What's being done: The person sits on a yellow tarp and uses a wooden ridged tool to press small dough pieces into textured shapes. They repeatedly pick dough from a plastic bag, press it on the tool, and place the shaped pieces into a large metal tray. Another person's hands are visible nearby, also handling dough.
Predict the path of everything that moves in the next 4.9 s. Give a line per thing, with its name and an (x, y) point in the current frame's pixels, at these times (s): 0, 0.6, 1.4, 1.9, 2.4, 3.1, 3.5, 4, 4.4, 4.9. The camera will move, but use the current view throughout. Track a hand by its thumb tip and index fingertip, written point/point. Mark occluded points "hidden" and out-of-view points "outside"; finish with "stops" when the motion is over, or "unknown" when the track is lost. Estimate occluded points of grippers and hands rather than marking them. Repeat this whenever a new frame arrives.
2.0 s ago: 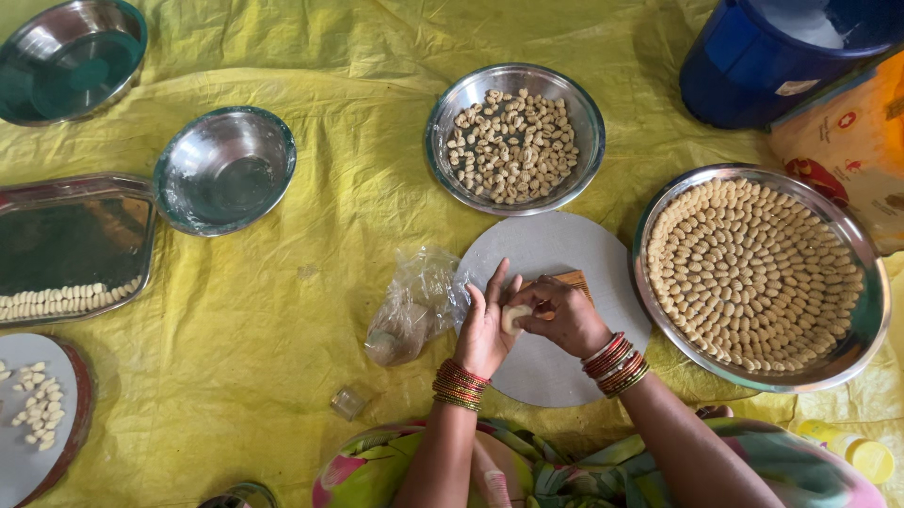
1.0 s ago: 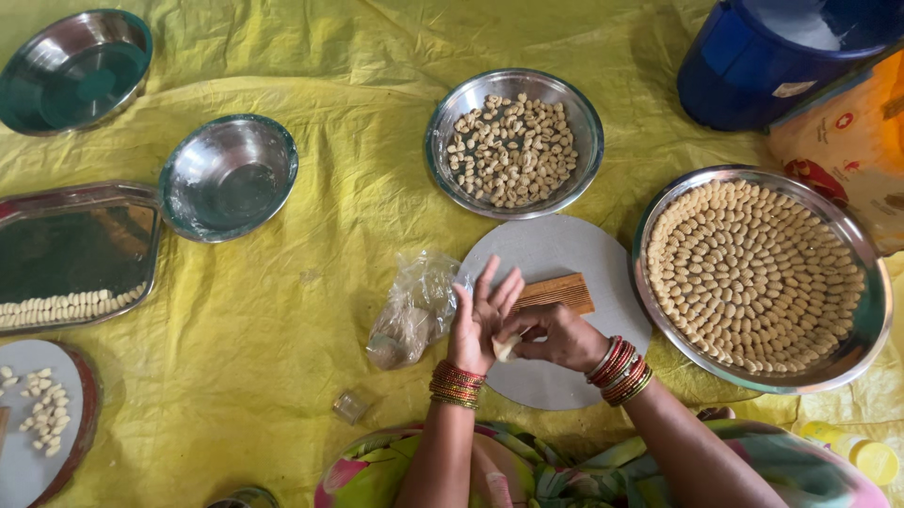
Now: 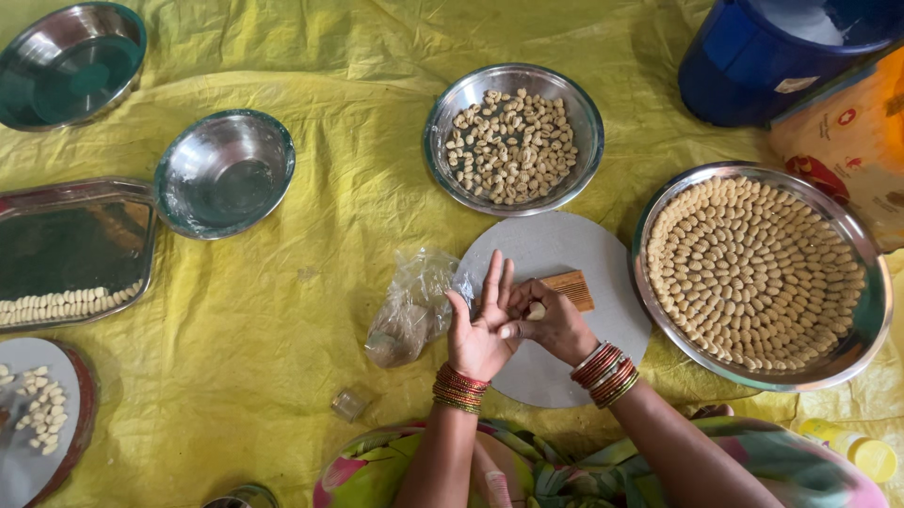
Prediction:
lump of dough: (537, 310) (543, 313) (547, 308) (548, 305) (548, 307) (548, 309) (531, 310) (510, 311) (518, 328) (523, 322)
left hand: (438, 291)/(499, 253) (441, 292)/(507, 256) (450, 290)/(516, 256) (444, 288)/(507, 251) (439, 288)/(487, 253) (436, 287)/(517, 264) (434, 293)/(507, 254) (486, 281)/(518, 267) (517, 301)/(539, 304) (527, 310)/(534, 313)
right hand: (507, 328)/(513, 307) (518, 320)/(514, 313) (521, 321)/(517, 311) (527, 306)/(520, 307) (541, 278)/(539, 301) (514, 324)/(534, 320) (533, 301)/(535, 296) (520, 314)/(514, 295) (532, 312)/(522, 298) (541, 306)/(531, 297)

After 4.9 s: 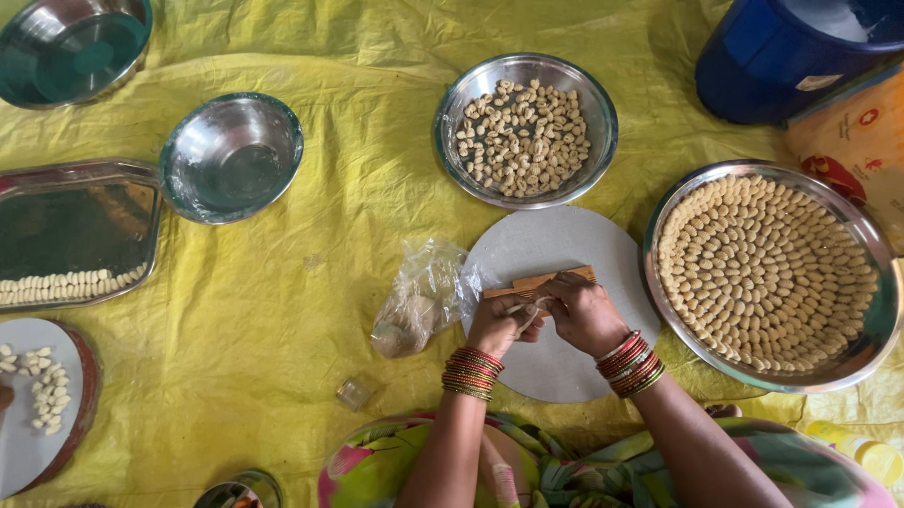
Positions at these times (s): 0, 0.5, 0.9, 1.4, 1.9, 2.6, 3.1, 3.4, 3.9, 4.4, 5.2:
ridged wooden comb tool: (537, 285) (537, 285) (537, 285) (543, 294) (540, 296) stops
small dough piece: hidden hidden (566, 262) (576, 266) (573, 266) (575, 261) (576, 263) (573, 268) (538, 294) (539, 296) (552, 290)
left hand: (532, 304)/(539, 307) (513, 299)/(520, 318) (503, 282)/(494, 317) (520, 294)/(524, 278) (520, 306)/(489, 282) (506, 328)/(486, 293) (517, 297)/(489, 287) (505, 283)/(499, 300) (509, 288)/(502, 307) (507, 288)/(497, 307) (503, 289)/(494, 310)
right hand: (548, 300)/(538, 291) (557, 279)/(555, 271) (579, 262)/(570, 257) (579, 265)/(575, 260) (573, 267)/(569, 264) (575, 259)/(568, 266) (589, 252)/(576, 260) (578, 268)/(569, 263) (540, 296)/(535, 286) (541, 297)/(540, 287) (560, 288)/(557, 281)

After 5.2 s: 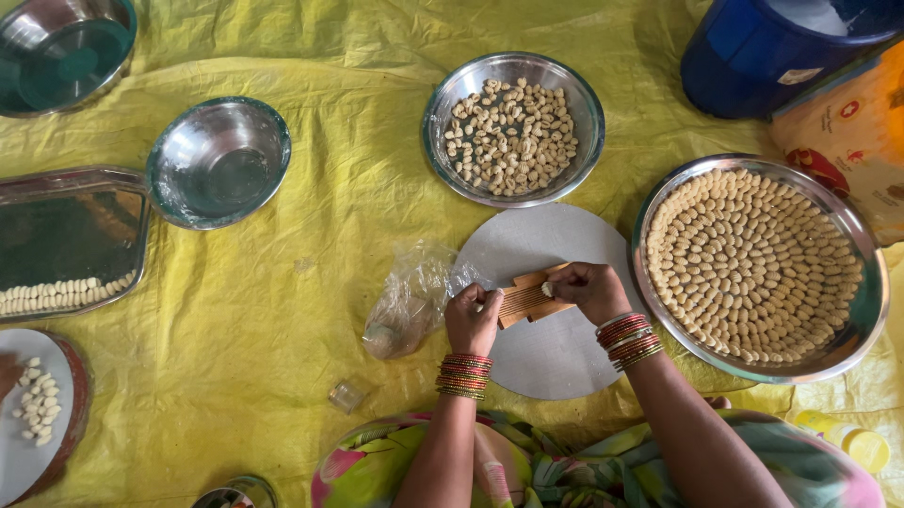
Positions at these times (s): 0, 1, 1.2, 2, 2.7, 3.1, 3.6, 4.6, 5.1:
ridged wooden comb tool: (527, 299) (530, 299) (525, 300) (525, 297) (538, 283) (538, 283) (538, 283) (538, 283) (532, 294)
left hand: (498, 289)/(490, 311) (489, 293)/(482, 312) (490, 294)/(482, 309) (495, 280)/(495, 297) (507, 279)/(520, 272) (515, 285)/(531, 275) (514, 282)/(517, 261) (505, 303)/(507, 273) (504, 290)/(489, 311)
right hand: (555, 288)/(551, 281) (581, 271)/(573, 269) (553, 294)/(566, 278) (549, 273)/(548, 266) (518, 328)/(510, 309) (523, 319)/(516, 311) (523, 312)/(515, 295) (557, 269)/(557, 263) (560, 272)/(552, 266)

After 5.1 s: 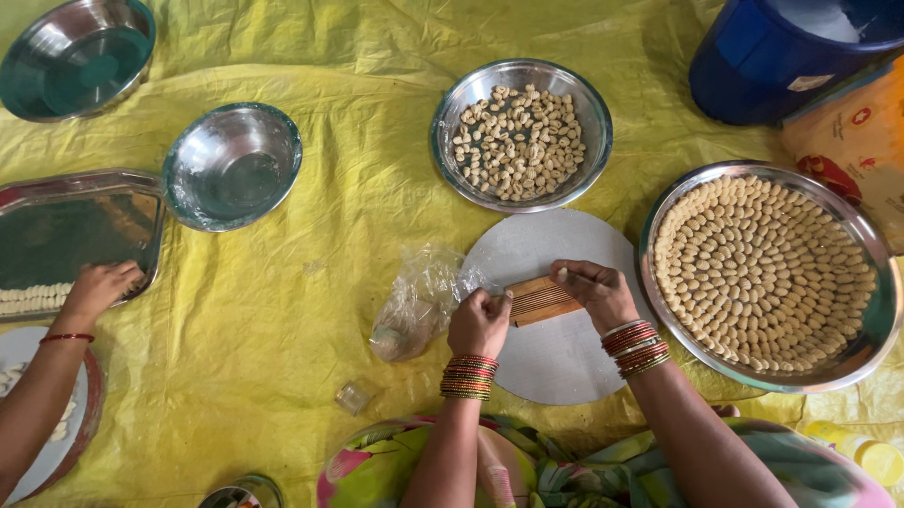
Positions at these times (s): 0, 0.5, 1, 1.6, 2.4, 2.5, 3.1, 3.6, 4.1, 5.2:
small dough piece: (562, 272) (569, 266) (564, 278) (570, 268) (520, 302) (522, 302) (549, 285) (569, 272) (576, 267) (580, 272)
left hand: (510, 294)/(495, 315) (524, 323)/(480, 276) (497, 331)/(485, 297) (510, 315)/(487, 299) (519, 301)/(525, 311) (522, 300)/(526, 312) (521, 304)/(522, 309) (503, 313)/(505, 303) (506, 291)/(500, 312) (514, 298)/(506, 292)
right hand: (566, 277)/(558, 271) (569, 263)/(563, 281) (567, 281)/(561, 270) (578, 265)/(564, 270) (523, 311)/(518, 294) (524, 313)/(518, 292) (549, 289)/(547, 281) (572, 274)/(569, 266) (577, 268)/(577, 263) (581, 269)/(576, 272)

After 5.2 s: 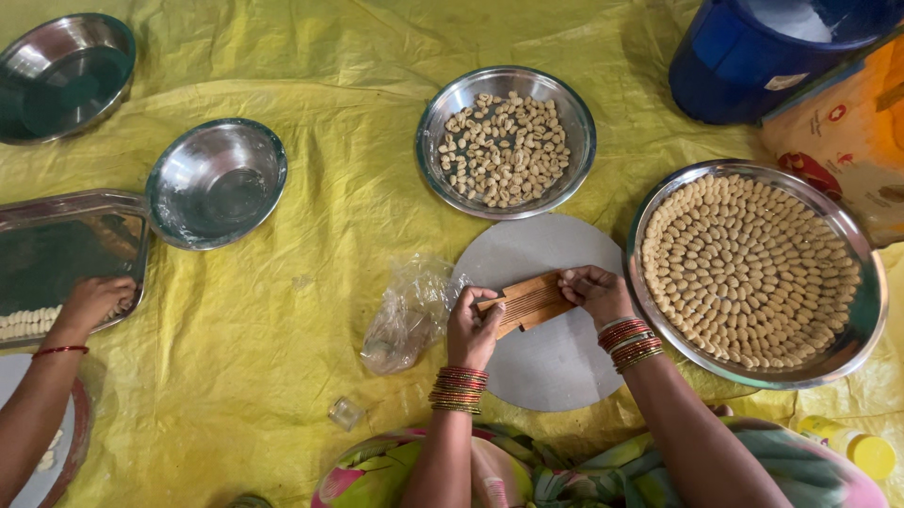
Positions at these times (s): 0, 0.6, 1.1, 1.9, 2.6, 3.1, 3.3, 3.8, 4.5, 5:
ridged wooden comb tool: (528, 302) (520, 308) (513, 312) (519, 310) (523, 312) (515, 325) (505, 325) (503, 322) (522, 307) (522, 307)
small dough piece: (568, 277) (536, 297) (523, 312) (536, 305) (546, 302) hidden hidden hidden hidden hidden
left hand: (502, 306)/(495, 300) (503, 310)/(501, 306) (503, 313)/(501, 307) (497, 312)/(496, 308) (490, 314)/(488, 306) (493, 322)/(471, 331) (508, 349)/(462, 321) (498, 339)/(469, 314) (501, 300)/(499, 278) (509, 298)/(516, 282)
right hand: (569, 274)/(564, 277) (538, 296)/(531, 290) (528, 311)/(525, 301) (543, 305)/(539, 299) (555, 300)/(554, 300) (536, 308)/(547, 297) (540, 315)/(545, 304) (531, 323)/(532, 316) (509, 336)/(503, 326) (526, 315)/(516, 307)

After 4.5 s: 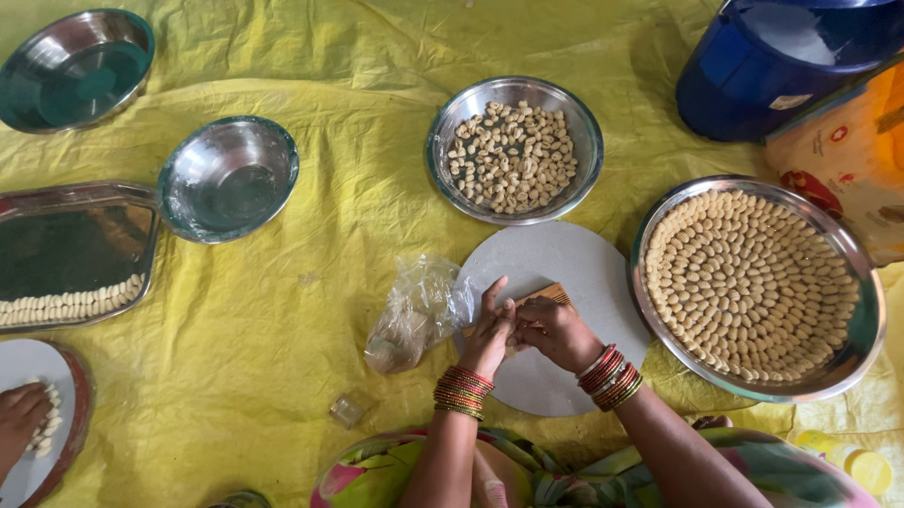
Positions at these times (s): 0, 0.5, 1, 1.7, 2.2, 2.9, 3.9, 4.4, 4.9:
ridged wooden comb tool: (537, 299) (537, 299) (537, 299) (537, 299) (540, 310) (531, 318) (537, 311) (528, 314) (529, 315)
small dough piece: hidden hidden hidden (569, 272) (568, 270) hidden (561, 289) (531, 311) (533, 313)
left hand: (509, 301)/(507, 279) (518, 298)/(525, 283) (520, 301)/(519, 277) (491, 288)/(492, 324) (502, 295)/(495, 325) (500, 350)/(473, 316) (507, 305)/(497, 305) stops
right hand: (516, 337)/(510, 326) (533, 316)/(524, 308) (540, 300)/(530, 289) (575, 271)/(569, 272) (570, 270)/(561, 280) (565, 288)/(557, 278) (563, 291)/(557, 283) (534, 310)/(530, 305) (533, 315)/(534, 307)

